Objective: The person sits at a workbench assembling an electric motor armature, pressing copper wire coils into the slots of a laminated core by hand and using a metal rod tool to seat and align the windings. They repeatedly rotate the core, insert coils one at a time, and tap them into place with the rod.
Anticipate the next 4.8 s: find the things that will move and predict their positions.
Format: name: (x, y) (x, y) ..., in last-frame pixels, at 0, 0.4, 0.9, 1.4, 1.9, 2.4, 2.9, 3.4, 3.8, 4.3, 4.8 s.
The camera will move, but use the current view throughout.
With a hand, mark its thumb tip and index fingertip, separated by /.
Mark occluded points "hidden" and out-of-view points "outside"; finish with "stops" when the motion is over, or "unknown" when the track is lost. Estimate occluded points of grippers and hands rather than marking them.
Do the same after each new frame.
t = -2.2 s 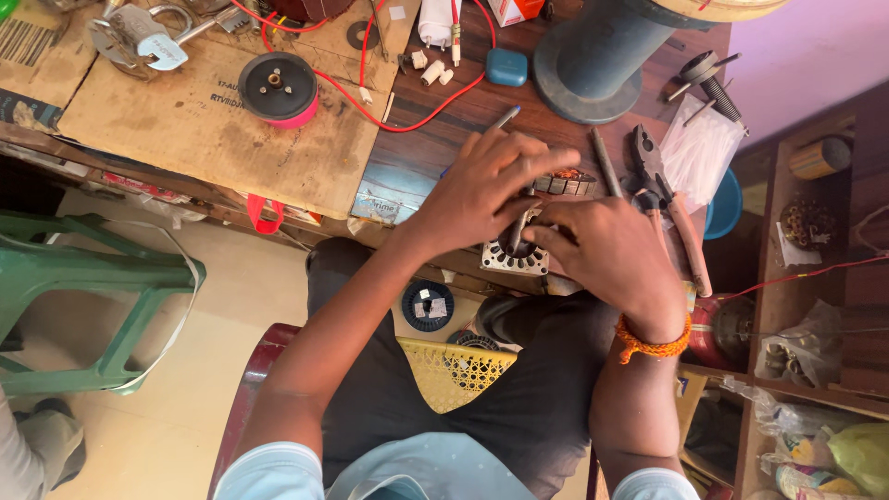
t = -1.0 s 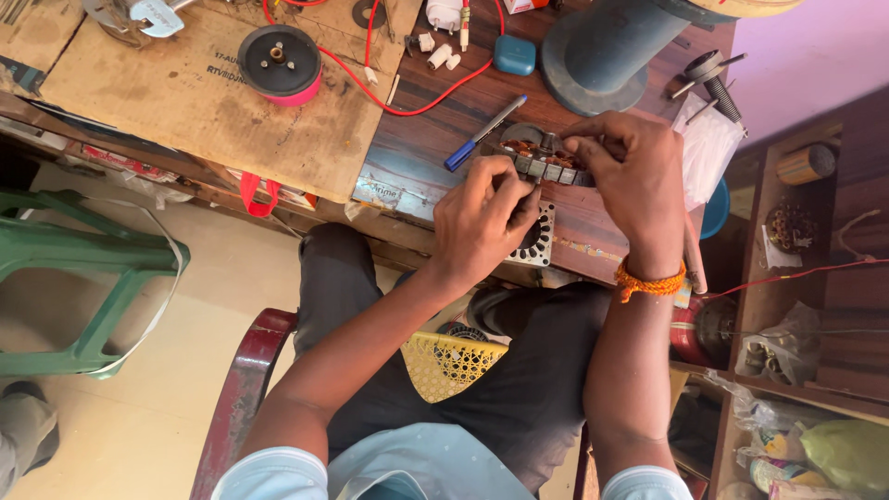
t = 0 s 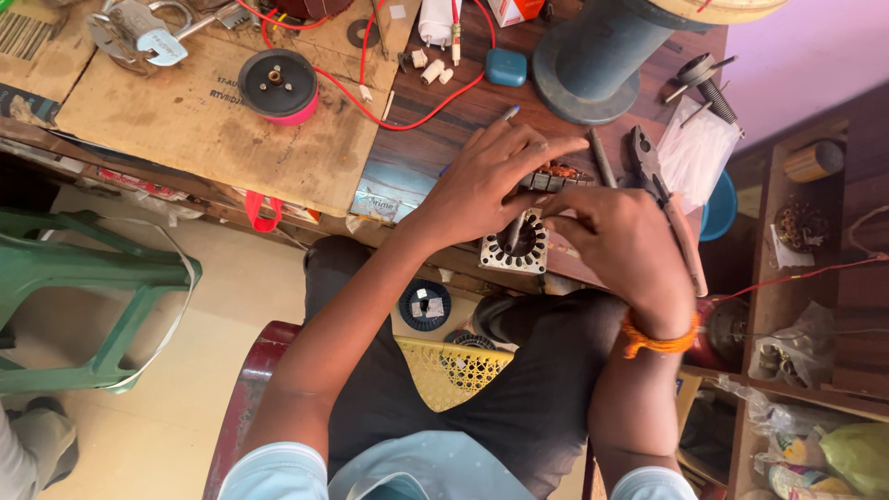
thin copper winding wire: (543, 217) (533, 222) (552, 181) (551, 152) (583, 140) (572, 188) (547, 211) (545, 206) stops
left hand: (542, 200)/(580, 134) (541, 219)/(556, 192) (528, 209)/(521, 203) (529, 207)/(520, 201) (545, 186)/(587, 155) (548, 204)/(564, 113) (547, 203)/(577, 146) (531, 191)/(550, 154) (537, 198)/(546, 158) (534, 196)/(540, 159) (532, 195)/(539, 159)
right hand: (552, 222)/(551, 210) (542, 229)/(548, 217) (559, 182)/(565, 165) (555, 148)/(556, 145) (592, 139)/(594, 135) (579, 190)/(589, 178) (559, 217)/(560, 203) (575, 215)/(549, 202) (583, 207)/(553, 196) (574, 212)/(549, 201) (569, 212)/(547, 198)

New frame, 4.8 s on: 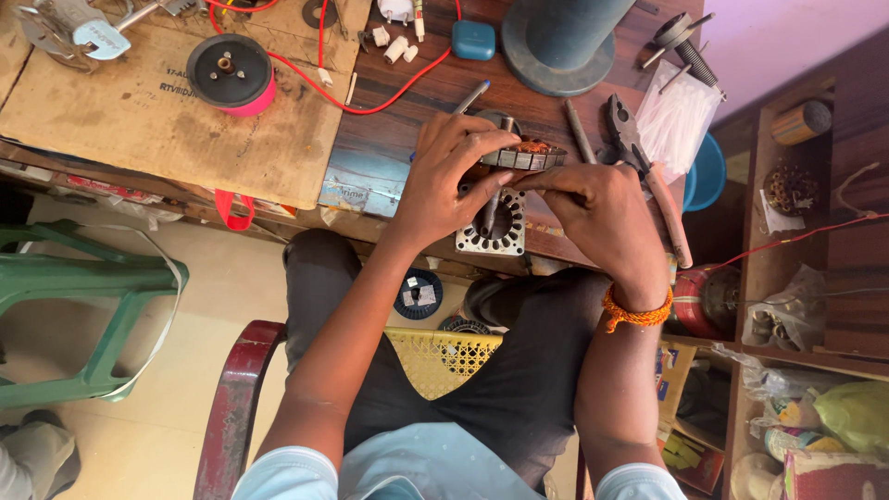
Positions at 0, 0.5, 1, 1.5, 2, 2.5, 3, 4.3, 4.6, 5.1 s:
thin copper winding wire: (515, 185) (524, 186) (531, 192) (544, 129) (547, 125) (568, 104) (553, 191) (522, 218) (552, 153) (531, 122)
round copper-wound motor core with shaft: (508, 154) (506, 152) (509, 149) (521, 145) (533, 152) (530, 169) (513, 167) (521, 150) stops
left hand: (509, 175)/(512, 137) (486, 190)/(516, 180) (505, 191)/(504, 177) (518, 179)/(500, 178) (535, 199)/(517, 196) (533, 192)/(549, 156) (522, 197)/(544, 139) (524, 192)/(522, 180) (530, 189)/(510, 189) (523, 187)/(500, 183)
right hand: (548, 191)/(524, 177) (541, 196)/(528, 182) (554, 212)/(545, 190) (553, 133)/(551, 125) (553, 121)/(549, 118) (575, 105)/(581, 98) (570, 192)/(568, 185) (532, 223)/(528, 205) (563, 151)/(561, 139) (541, 120)/(540, 110)

